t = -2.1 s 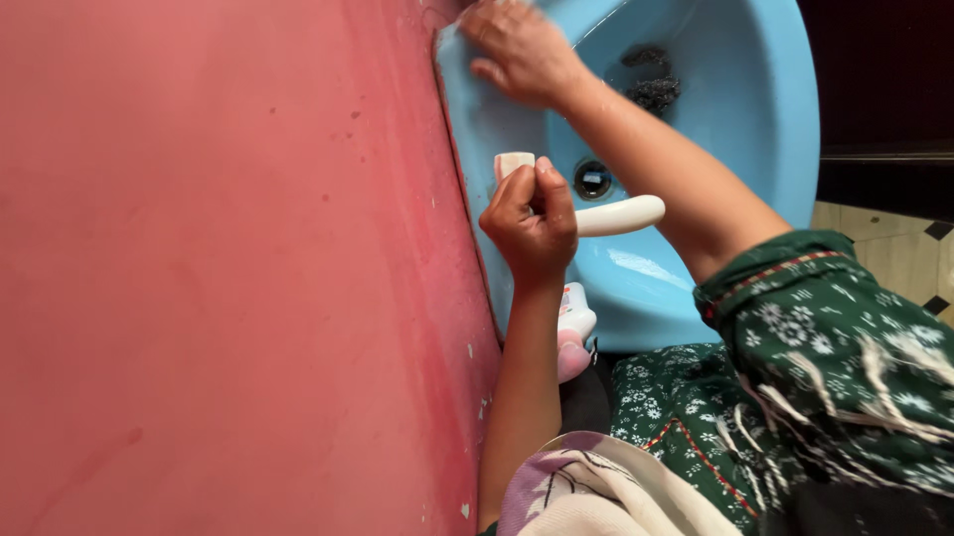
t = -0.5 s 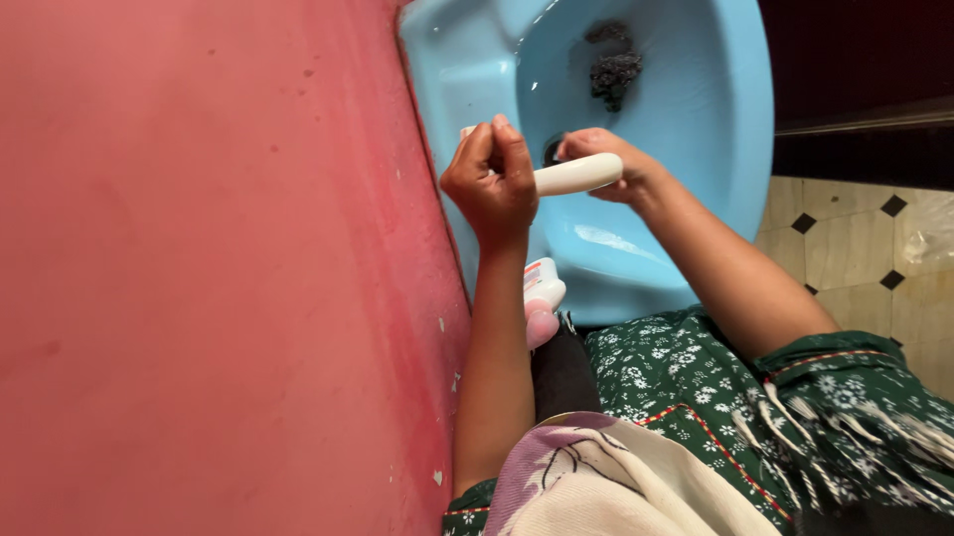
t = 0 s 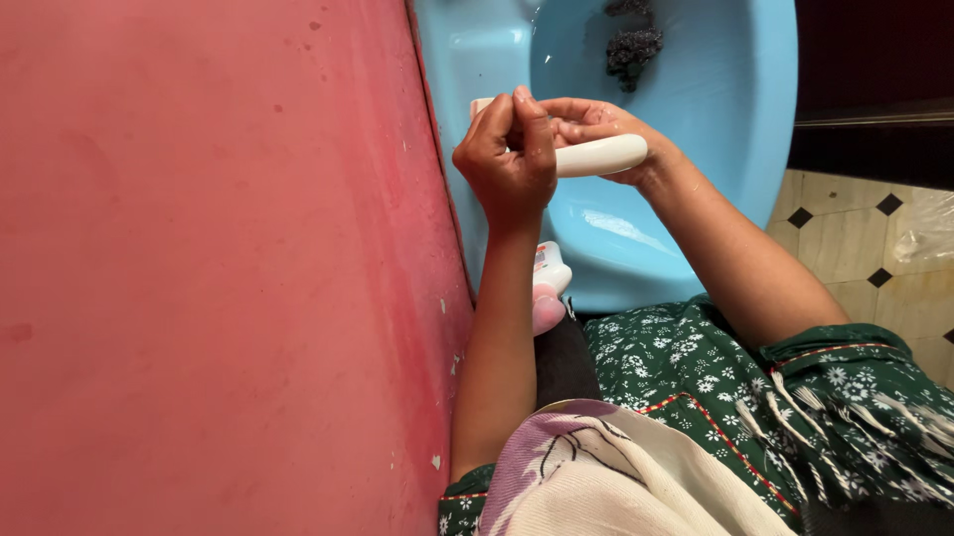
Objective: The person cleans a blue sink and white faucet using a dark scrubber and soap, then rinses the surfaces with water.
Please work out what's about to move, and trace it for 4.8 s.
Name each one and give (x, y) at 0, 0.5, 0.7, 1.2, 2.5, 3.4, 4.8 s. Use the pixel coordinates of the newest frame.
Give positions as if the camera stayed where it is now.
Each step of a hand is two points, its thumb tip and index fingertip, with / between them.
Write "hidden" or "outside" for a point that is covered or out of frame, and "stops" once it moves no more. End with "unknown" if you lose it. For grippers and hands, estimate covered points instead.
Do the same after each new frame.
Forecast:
dark steel wool scrubber with green pad: (632, 54) (632, 54) (632, 54) (632, 54) (575, 136) (574, 133) (581, 184)
right hand: (562, 130)/(543, 121) (562, 129)/(579, 126) (572, 97)/(570, 112) (558, 124)/(549, 132) (558, 154)/(559, 133) (564, 147)/(566, 126) (594, 195)/(586, 177)

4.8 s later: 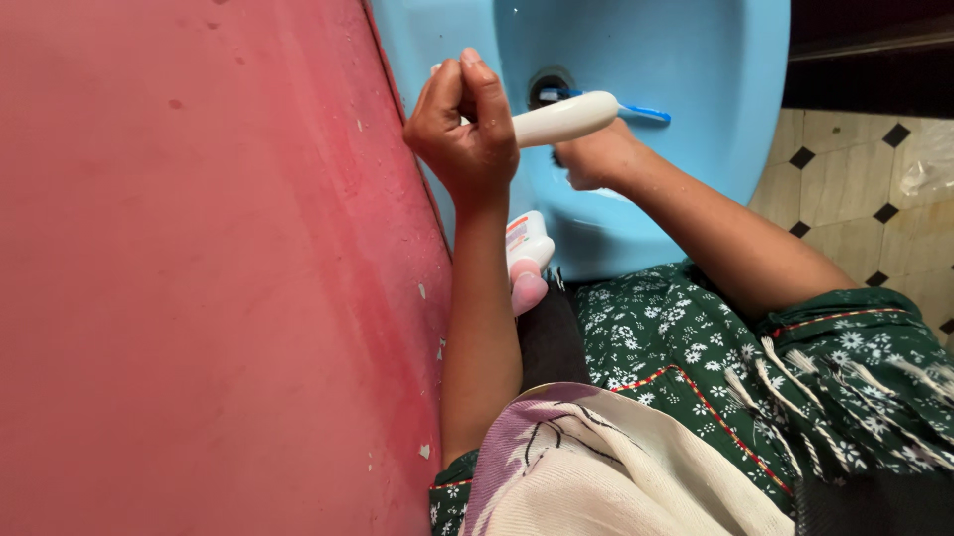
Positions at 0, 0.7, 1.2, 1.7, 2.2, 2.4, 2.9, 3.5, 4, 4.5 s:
dark steel wool scrubber with green pad: (559, 156) (485, 223) stops
left hand: (471, 51)/(478, 105) (469, 54)/(477, 106) (470, 54)/(477, 105) (465, 56)/(473, 108) (452, 57)/(460, 105) (439, 59)/(446, 106) (434, 62)/(436, 106) (441, 62)/(432, 108) (424, 49)/(428, 99) (431, 51)/(435, 101)
right hand: (577, 166)/(567, 149) (539, 76)/(532, 102) (528, 76)/(510, 90) (556, 115)/(553, 121) (549, 42)/(565, 75) (571, 116)/(569, 145) (658, 164)/(647, 116) (508, 111)/(502, 98) (532, 88)/(514, 79) (508, 81)/(496, 55)

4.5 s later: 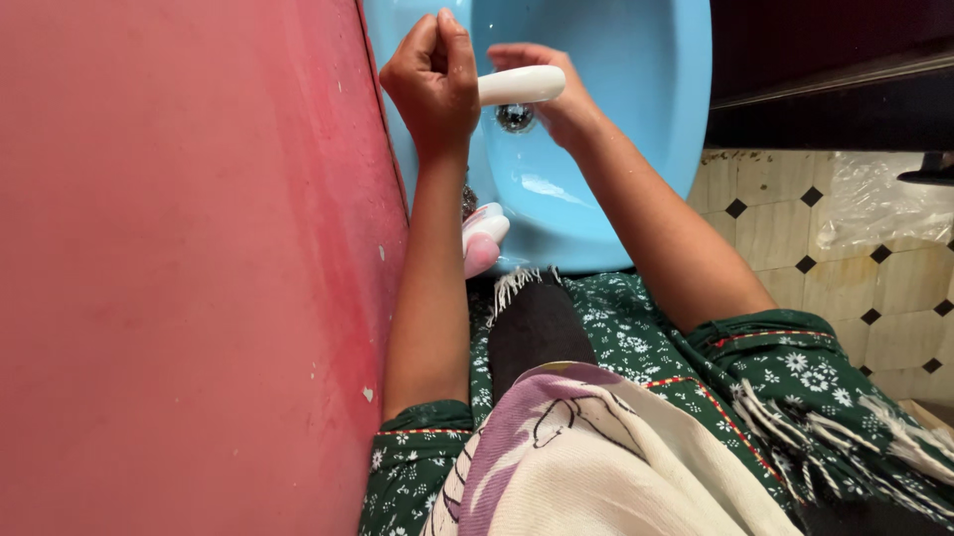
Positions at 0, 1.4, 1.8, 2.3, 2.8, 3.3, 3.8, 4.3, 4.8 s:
left hand: (448, 13)/(445, 66) (471, 16)/(468, 54) (476, 17)/(469, 58) (469, 14)/(455, 62) (460, 2)/(457, 45) (473, 8)/(463, 58) (471, 9)/(463, 59) outside/(459, 47) outside/(475, 36)
right hand: (507, 75)/(497, 50) (551, 40)/(546, 65) (567, 46)/(560, 65) (606, 248)/(591, 200) (582, 34)/(575, 44) (547, 24)/(551, 40) (592, 35)/(596, 56) (683, 1)/outside outside

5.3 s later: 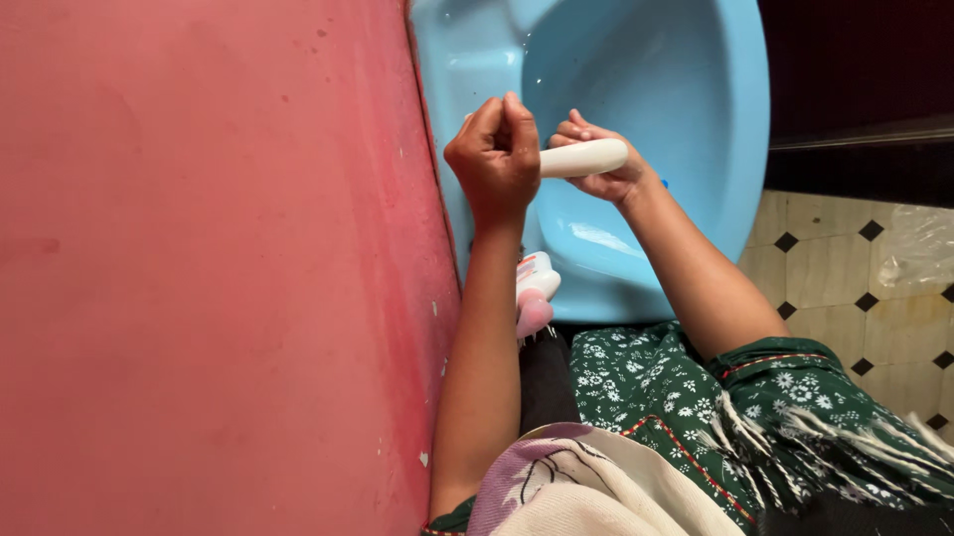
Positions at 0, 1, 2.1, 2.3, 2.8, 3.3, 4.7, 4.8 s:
left hand: (514, 92)/(513, 136) (511, 94)/(504, 141) (516, 95)/(511, 144) (514, 96)/(508, 144) (511, 96)/(504, 146) (504, 93)/(500, 143) stops
right hand: (580, 109)/(589, 138) (572, 103)/(575, 128) (560, 136)/(559, 95) (620, 65)/(639, 36) (564, 160)/(564, 135) (582, 101)/(572, 116) (603, 115)/(613, 151) (626, 167)/(639, 180)

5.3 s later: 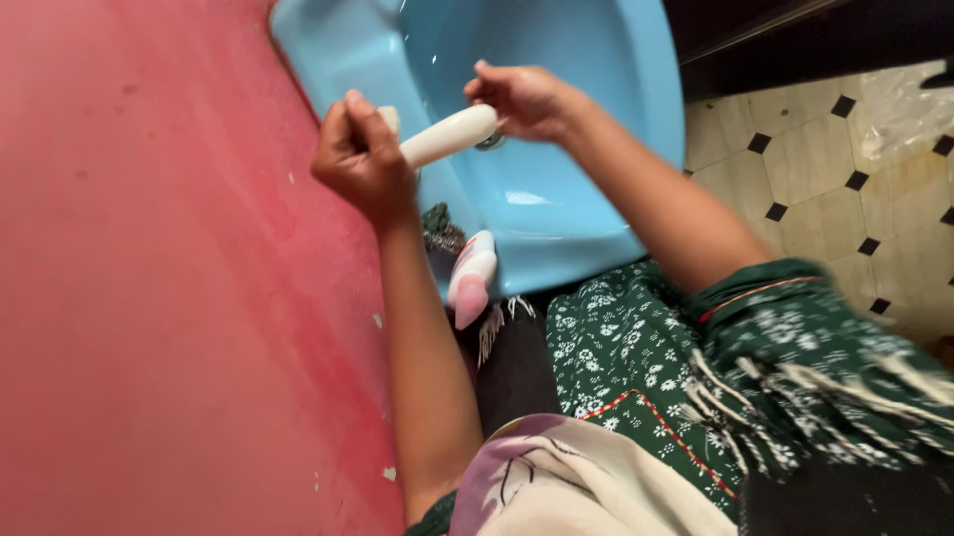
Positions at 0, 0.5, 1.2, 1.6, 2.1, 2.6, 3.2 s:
blue and white toothbrush: (548, 135) (548, 135) (548, 135) (548, 135) (520, 159) (530, 169) (476, 200)
left hand: (351, 96)/(374, 139) (350, 94)/(370, 140) (362, 95)/(379, 143) (368, 96)/(378, 126) (382, 100)/(393, 133) (387, 98)/(396, 132) (389, 97)/(403, 127)
right hand: (478, 61)/(472, 91) (468, 88)/(473, 94) (477, 84)/(479, 100) (514, 107)/(525, 131) (556, 171)/(560, 165) (570, 190)/(580, 181) (467, 85)/(462, 94)

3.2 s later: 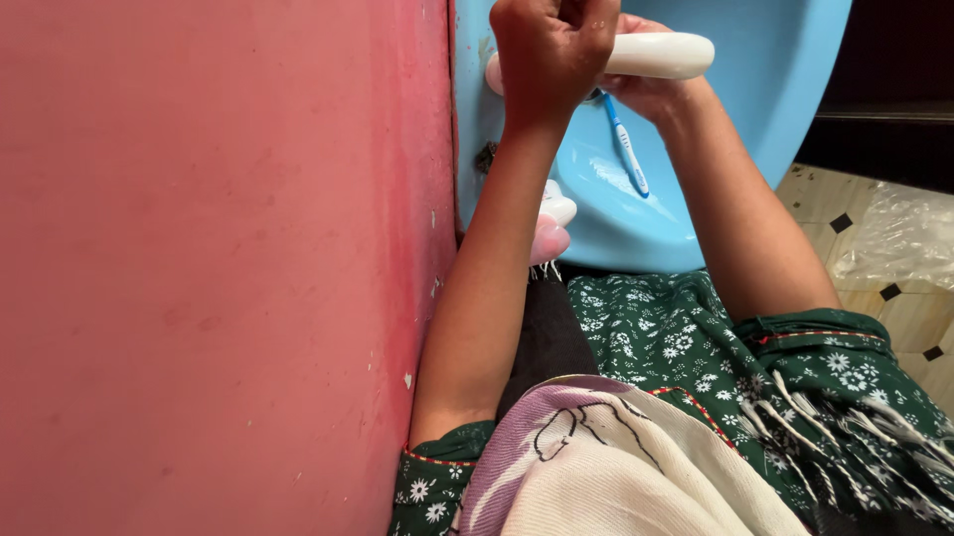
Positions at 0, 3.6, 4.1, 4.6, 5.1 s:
left hand: outside/(592, 22) outside/(543, 17) outside outside (573, 34)/(568, 32)
right hand: (615, 26)/(605, 32) (641, 10)/(622, 12) (663, 54)/(680, 86) (636, 10)/(606, 29) outside/(634, 11)

